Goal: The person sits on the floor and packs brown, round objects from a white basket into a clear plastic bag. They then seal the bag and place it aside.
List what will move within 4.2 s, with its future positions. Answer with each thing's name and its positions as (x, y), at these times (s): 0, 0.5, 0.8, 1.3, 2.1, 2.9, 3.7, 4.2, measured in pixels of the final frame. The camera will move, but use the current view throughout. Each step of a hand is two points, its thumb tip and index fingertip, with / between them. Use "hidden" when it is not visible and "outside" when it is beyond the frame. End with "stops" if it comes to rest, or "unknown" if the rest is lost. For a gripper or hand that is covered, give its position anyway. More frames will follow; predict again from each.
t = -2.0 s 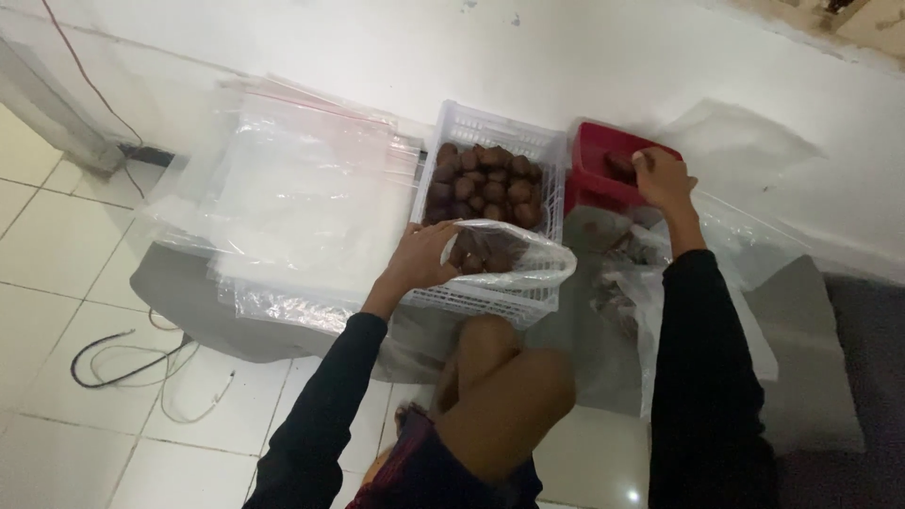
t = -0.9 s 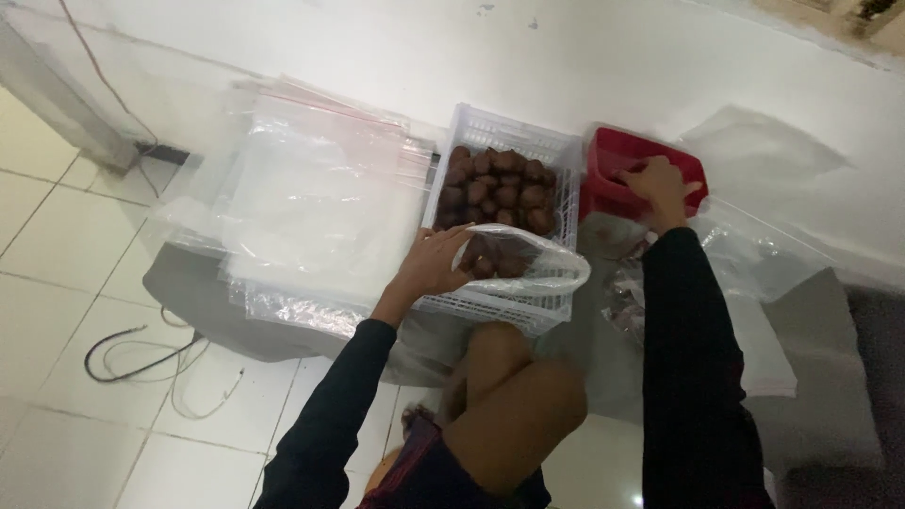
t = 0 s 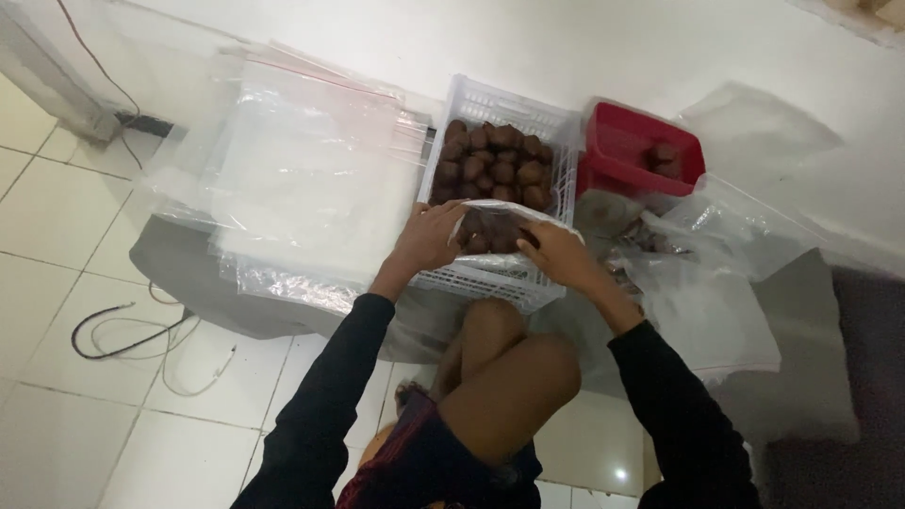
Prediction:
clear plastic zip bag: (506, 235) (500, 233) (501, 232) (512, 238) (510, 237) (503, 236) (487, 231) (483, 230)
brown round fruit: (652, 160) (652, 160) (652, 160) (652, 160) (658, 156) (536, 233) hidden hidden
left hand: (455, 240)/(471, 208) (455, 237)/(472, 209) (454, 236)/(471, 208) (453, 239)/(470, 210) (454, 242)/(469, 206) (452, 242)/(470, 209) (445, 228)/(454, 207) (443, 227)/(451, 202)
right hand: (513, 238)/(519, 230) (513, 249)/(526, 231) (525, 243)/(530, 249) (659, 153)/(679, 160) (654, 161)/(690, 167) (535, 242)/(535, 222) (527, 232)/(522, 233) (525, 236)/(520, 236)

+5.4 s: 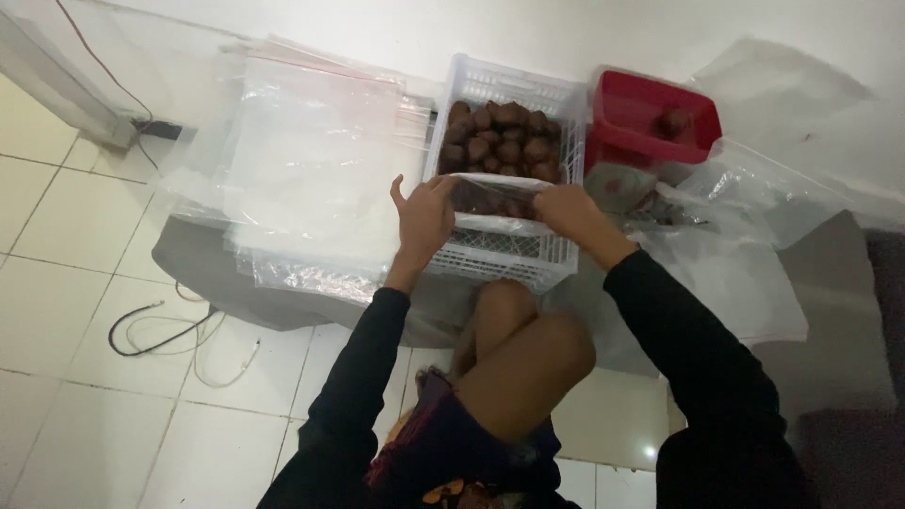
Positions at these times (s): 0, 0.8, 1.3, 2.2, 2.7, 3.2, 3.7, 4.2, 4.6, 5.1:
clear plastic zip bag: (496, 205) (496, 209) (502, 221) (502, 224) (502, 220) (487, 219) (486, 214) (497, 222) (496, 222) (500, 204)
brown round fruit: (674, 123) (674, 123) (674, 123) (670, 127) (682, 80) (513, 214) hidden hidden hidden hidden
left hand: (445, 199)/(458, 181) (449, 214)/(465, 177) (454, 215)/(464, 194) (463, 223)/(476, 202) (461, 210)/(474, 188) (457, 217)/(471, 190) (449, 211)/(453, 177) (453, 214)/(455, 188) (463, 211)/(444, 209) (452, 190)/(449, 195)
right hand: (550, 212)/(550, 217) (540, 230)/(515, 193) (610, 127)/(617, 126) (658, 127)/(686, 122) (663, 85)/(691, 88) (492, 221)/(502, 216) (479, 222)/(496, 208) (529, 229)/(544, 215) (543, 219)/(546, 227) (549, 198)/(553, 189)

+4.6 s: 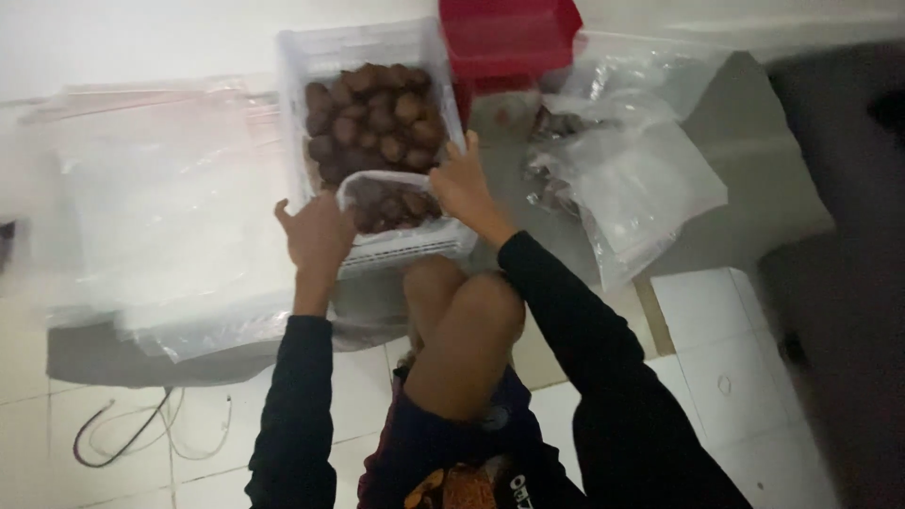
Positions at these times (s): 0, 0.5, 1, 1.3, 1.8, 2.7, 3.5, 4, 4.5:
clear plastic zip bag: (392, 205) (383, 187) (389, 197) (390, 203) (382, 207) (390, 211) stops
left hand: (350, 209)/(331, 212) (324, 193)/(326, 198) (348, 207)/(326, 188) (352, 209)/(328, 193) (352, 207)/(330, 192) (325, 211)/(313, 209) (291, 218)/(278, 213) (306, 212)/(292, 208) (319, 196)/(322, 198)
right hand: (440, 184)/(446, 191) (433, 162)/(433, 152) (414, 178)/(433, 154) (413, 183)/(433, 161) (411, 196)/(410, 172) (448, 190)/(458, 169) (464, 195)/(474, 179) (455, 191)/(472, 196) (453, 181)/(454, 191)

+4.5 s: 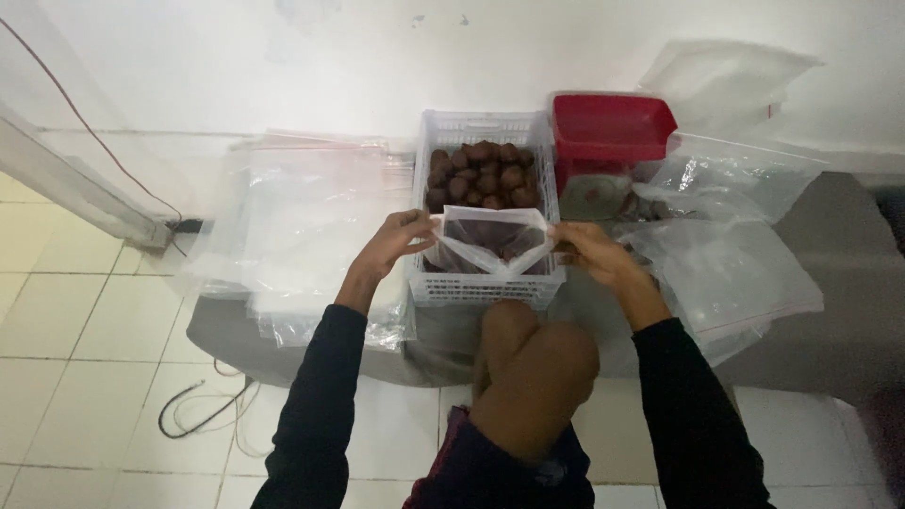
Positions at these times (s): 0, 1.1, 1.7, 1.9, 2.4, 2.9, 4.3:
left hand: (441, 218)/(438, 224) (407, 224)/(400, 218) (420, 230)/(413, 226) (424, 202)/(420, 213) (430, 233)/(425, 229) (424, 232)/(414, 226) (415, 229)/(422, 245)
right hand: (544, 226)/(542, 237) (572, 239)/(577, 231) (542, 237)/(549, 246) (539, 229)/(542, 240) (555, 242)/(561, 242) (564, 245)/(577, 241) (565, 232)/(564, 246)

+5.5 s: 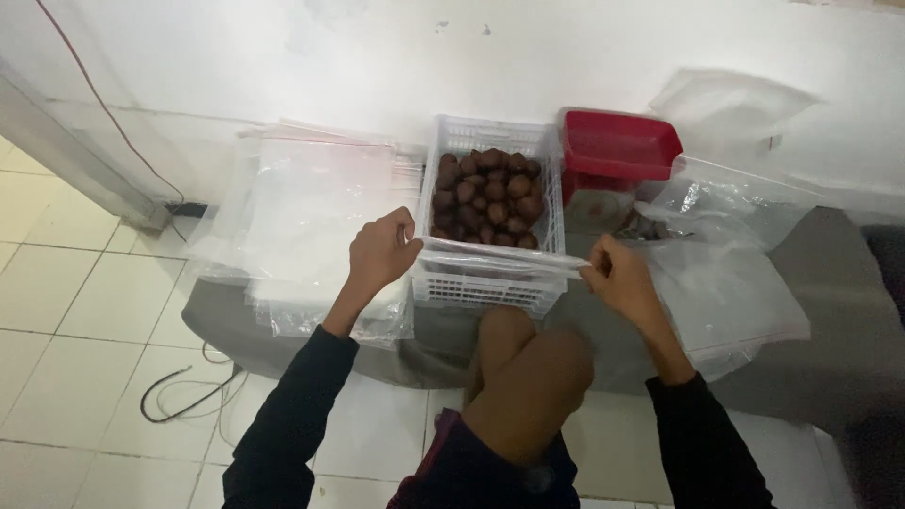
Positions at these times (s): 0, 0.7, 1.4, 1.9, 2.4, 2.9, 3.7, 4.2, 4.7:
left hand: (415, 244)/(407, 241) (425, 245)/(425, 248) (427, 279)/(428, 267) (413, 252)/(406, 248) (422, 255)/(417, 246) (414, 270)/(418, 263) (426, 268)/(417, 266) (423, 264)/(412, 260) (419, 261)/(413, 257)
right hand: (585, 269)/(594, 269) (572, 262)/(575, 272) (576, 268)/(578, 265) (591, 270)/(603, 271) (590, 269)/(592, 265) (584, 254)/(583, 260) (579, 275)/(589, 274) (572, 275)/(587, 278) (582, 275)/(593, 274)

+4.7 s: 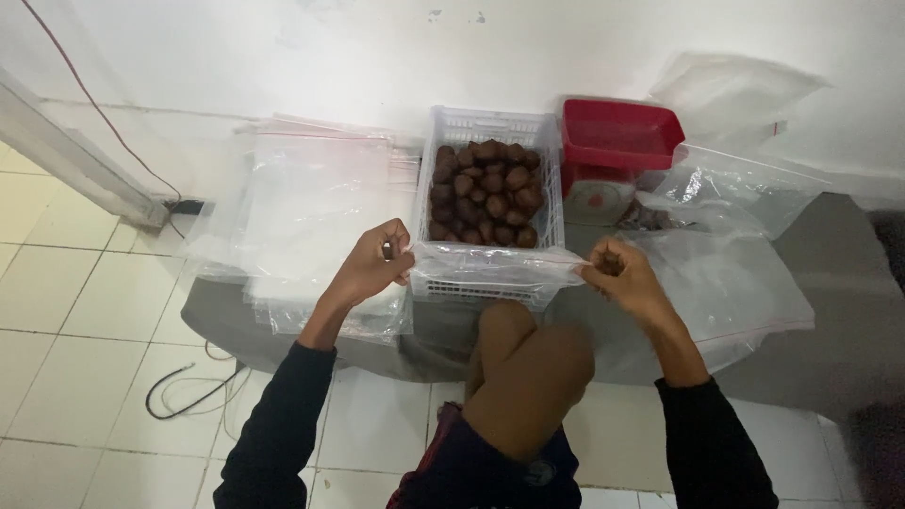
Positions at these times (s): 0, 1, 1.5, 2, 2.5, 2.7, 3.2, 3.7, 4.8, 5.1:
clear plastic zip bag: (495, 266) (501, 263) (506, 267) (509, 271) (507, 270) (509, 273) (504, 273) (511, 266) (517, 281) (519, 284)
left hand: (415, 259)/(408, 254) (409, 253)/(404, 246) (417, 269)/(412, 256) (420, 284)/(412, 273) (418, 262)/(415, 253) (425, 263)/(415, 255) (407, 259)/(403, 254) (408, 244)/(417, 238) (419, 289)/(428, 269) (425, 295)/(431, 271)
right hand: (581, 269)/(592, 267) (601, 263)/(604, 254) (600, 264)/(597, 263) (603, 250)/(602, 256) (596, 255)/(598, 256) (595, 267)/(604, 263) (617, 270)/(622, 268) (623, 267)/(622, 260) (627, 293)/(610, 269) (630, 292)/(607, 272)

